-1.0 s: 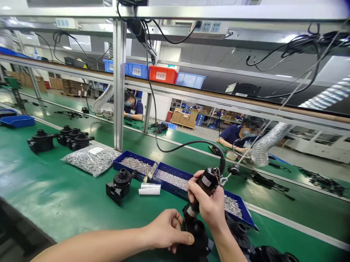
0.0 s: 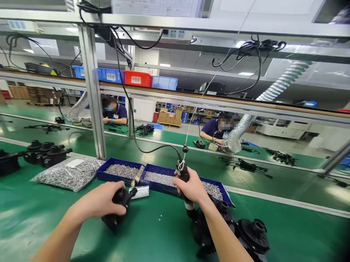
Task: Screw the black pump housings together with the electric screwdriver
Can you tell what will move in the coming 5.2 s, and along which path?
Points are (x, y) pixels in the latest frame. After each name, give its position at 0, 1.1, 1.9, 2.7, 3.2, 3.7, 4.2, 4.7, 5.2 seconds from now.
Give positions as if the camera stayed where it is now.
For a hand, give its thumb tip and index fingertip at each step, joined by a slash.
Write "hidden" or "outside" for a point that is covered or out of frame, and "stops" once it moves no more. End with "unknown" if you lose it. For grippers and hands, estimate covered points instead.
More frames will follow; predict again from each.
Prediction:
black electric screwdriver: (186, 188) (204, 182) (190, 188) (190, 190) (189, 191) (191, 194) (191, 188) (184, 189) (182, 190)
black pump housing: (118, 207) (185, 243) (186, 239) (188, 239) (189, 240) (189, 240) (185, 238) stops
left hand: (121, 209)/(124, 195) (163, 226)/(166, 229) (172, 237)/(173, 235) (178, 253)/(177, 235) (178, 252)/(176, 234) (177, 254)/(177, 235) (172, 245)/(177, 233) (172, 245)/(174, 231) (172, 246)/(172, 230)
right hand: (174, 179)/(176, 175) (191, 172)/(196, 170) (178, 182)/(183, 177) (179, 189)/(182, 182) (177, 189)/(181, 182) (177, 198)/(180, 188) (181, 180)/(184, 177) (172, 183)/(176, 181) (170, 186)/(174, 182)

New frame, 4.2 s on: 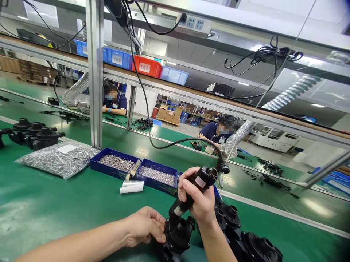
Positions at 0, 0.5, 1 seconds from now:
black electric screwdriver: (193, 190) (186, 190) (184, 191)
right hand: (183, 180)/(186, 178) (173, 182)/(178, 180) (172, 186)/(175, 181)

